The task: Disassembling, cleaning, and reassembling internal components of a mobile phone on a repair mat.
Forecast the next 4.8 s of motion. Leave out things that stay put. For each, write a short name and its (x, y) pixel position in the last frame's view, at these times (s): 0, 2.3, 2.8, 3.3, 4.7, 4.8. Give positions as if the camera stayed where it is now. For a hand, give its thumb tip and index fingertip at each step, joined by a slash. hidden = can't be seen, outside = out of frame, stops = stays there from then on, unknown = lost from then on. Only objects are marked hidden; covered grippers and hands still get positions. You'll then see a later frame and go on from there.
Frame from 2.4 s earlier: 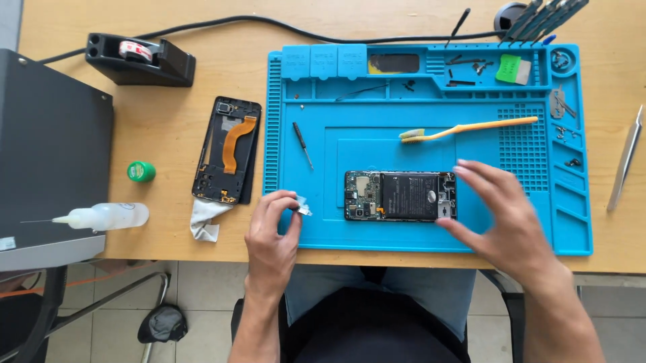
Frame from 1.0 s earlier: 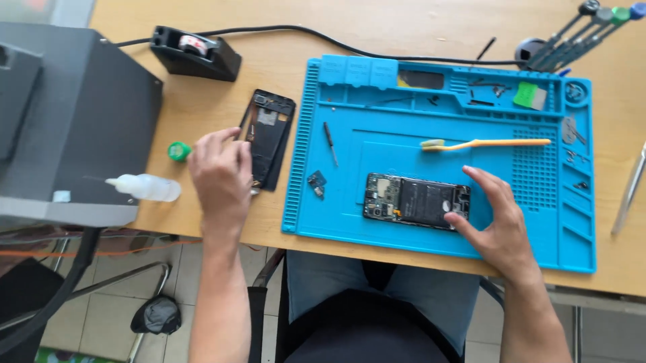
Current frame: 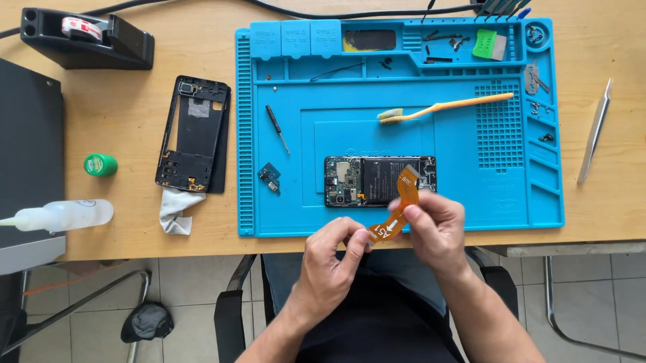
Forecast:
opened black smartphone: (380, 182) (380, 182) (380, 182) (380, 182) (357, 173) (362, 174)
orange flex cable: (402, 207) (331, 88) stops
left hand: (364, 231)/(367, 244) (366, 146)/(364, 118) (534, 135)/(542, 127) (542, 131)/(558, 127) (325, 83)/(333, 73) (307, 63)/(313, 47)

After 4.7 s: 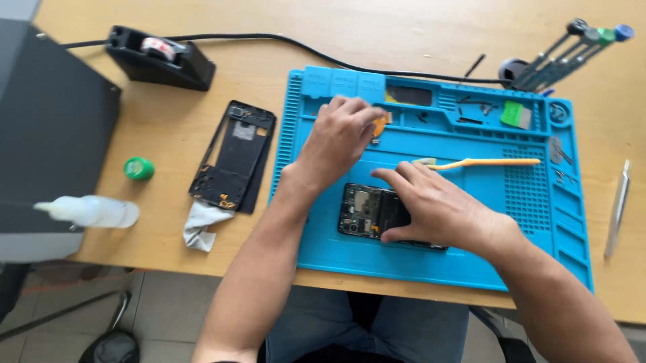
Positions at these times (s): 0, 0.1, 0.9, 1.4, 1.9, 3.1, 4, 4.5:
opened black smartphone: (389, 215) (394, 216) (470, 126) (460, 126) (460, 139) (467, 180) (466, 184) (472, 191)
orange flex cable: (380, 125) (380, 125) (369, 122) (430, 122) (440, 181) hidden hidden hidden
left hand: (371, 126)/(380, 119) (361, 106)/(370, 92) (353, 130)/(353, 121) (395, 110)/(402, 88) (446, 148)/(451, 137) (432, 167)/(443, 156) (437, 176)/(445, 161) (444, 178)/(449, 159)
right hand: (384, 242)/(377, 175) (386, 239)/(377, 184) (484, 123)/(503, 96) (464, 130)/(484, 98) (456, 163)/(475, 124) (457, 188)/(459, 170) (454, 196)/(457, 176) (459, 206)/(462, 187)

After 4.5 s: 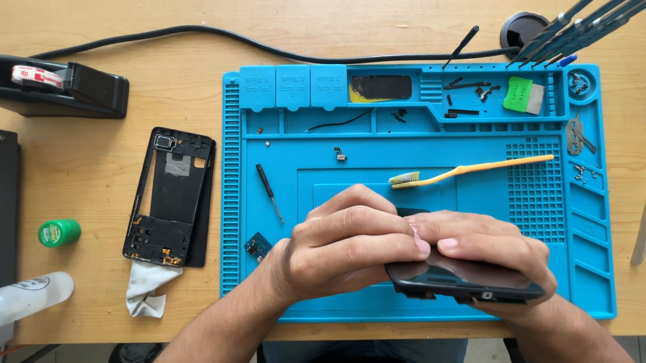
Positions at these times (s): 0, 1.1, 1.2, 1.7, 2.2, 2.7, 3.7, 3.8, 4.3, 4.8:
opened black smartphone: (459, 275) (463, 290) (460, 291) (456, 297) (459, 299) (460, 298) (471, 294) (468, 281) (438, 210) (420, 191)
left hand: (417, 263)/(421, 243) (400, 269)/(393, 277) (397, 270)/(391, 278) (390, 285)/(385, 280) (394, 279)/(389, 285) (392, 281)/(388, 280) (405, 281)/(389, 287) (408, 281)/(373, 289) (412, 229)/(385, 208) (410, 206)/(392, 163)
right hand: (446, 273)/(449, 249) (469, 304)/(460, 266) (470, 312)/(461, 270) (462, 319)/(456, 275) (458, 321)/(461, 275) (461, 319)/(457, 273) (473, 308)/(469, 271) (457, 301)/(471, 263) (423, 235)/(455, 201) (418, 204)/(434, 165)

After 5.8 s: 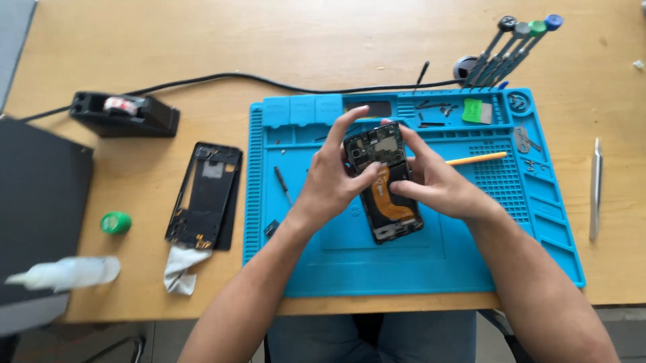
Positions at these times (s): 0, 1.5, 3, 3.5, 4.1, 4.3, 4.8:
opened black smartphone: (384, 184) (397, 190) (432, 220) (443, 191) (420, 201) (421, 202) (408, 201)
orange flex cable: (385, 202) (404, 180) (420, 208) (441, 178) (420, 190) (420, 190) (414, 183)
small dark circuit board: (272, 229) (277, 215) hidden (356, 203) (346, 206) stops
left hand: (381, 167)/(365, 104) (289, 214)/(282, 213) (432, 108)/(445, 101) (342, 215)/(350, 209) (367, 181)/(374, 165) (365, 180)/(371, 167) (365, 160)/(371, 151)
right hand: (389, 189)/(384, 121) (407, 148)/(395, 139) (400, 185)/(390, 199) (428, 155)/(413, 156) (409, 165)/(397, 167) (408, 165)/(394, 166) (418, 156)/(398, 152)

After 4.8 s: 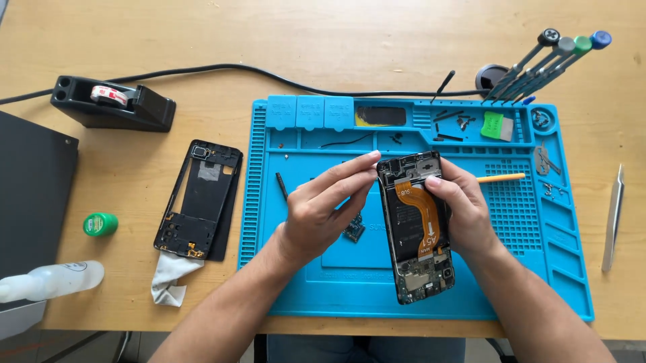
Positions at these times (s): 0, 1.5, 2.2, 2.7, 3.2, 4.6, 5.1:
opened black smartphone: (416, 227) (410, 219) (394, 243) (396, 242) (390, 242) (422, 271) (423, 281)
orange flex cable: (424, 208) (414, 208) (394, 235) (393, 234) (395, 236) hidden hidden
small dark circuit board: (354, 230) (329, 172) (344, 213) (350, 210) (350, 210) hidden hidden
left hand: (375, 186)/(384, 179) (337, 175)/(328, 147) (362, 207)/(363, 191) (367, 207)/(362, 193) (372, 207)/(370, 189) (395, 274)/(406, 255) (390, 278)/(403, 261)
right hand: (431, 180)/(409, 172) (425, 182)/(411, 180) (396, 216)/(387, 208) (396, 217)/(385, 205) (401, 216)/(390, 206) (424, 276)/(432, 260) (417, 288)/(430, 266)

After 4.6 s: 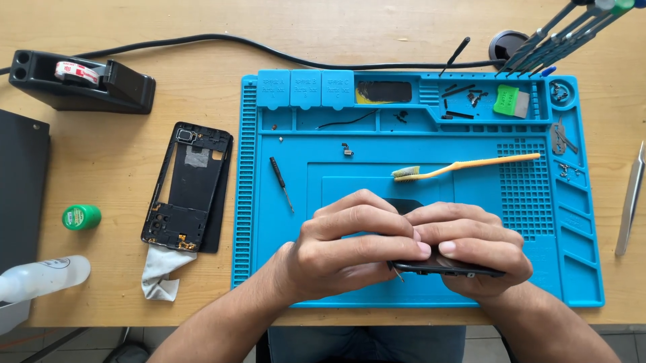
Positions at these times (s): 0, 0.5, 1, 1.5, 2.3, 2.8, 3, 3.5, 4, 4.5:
opened black smartphone: (439, 262) (440, 273) (438, 268) (437, 270) (434, 265) (432, 257) (426, 257) (441, 258) stops
left hand: (410, 266)/(423, 246) (405, 272)/(421, 254) (404, 266)/(421, 251) (404, 267)/(420, 251) (405, 257)/(417, 248) (404, 249)/(413, 239) (409, 260)/(411, 238) (408, 245)/(423, 239) (408, 253)/(424, 246) (407, 252)/(424, 241)
right hand: (439, 266)/(449, 248) (431, 278)/(447, 255) (436, 272)/(444, 251) (434, 276)/(438, 252) (437, 273)/(435, 247) (430, 267)/(433, 240) (428, 267)/(429, 241) (440, 261)/(449, 239) (438, 275)/(451, 247) (438, 270)/(450, 244)

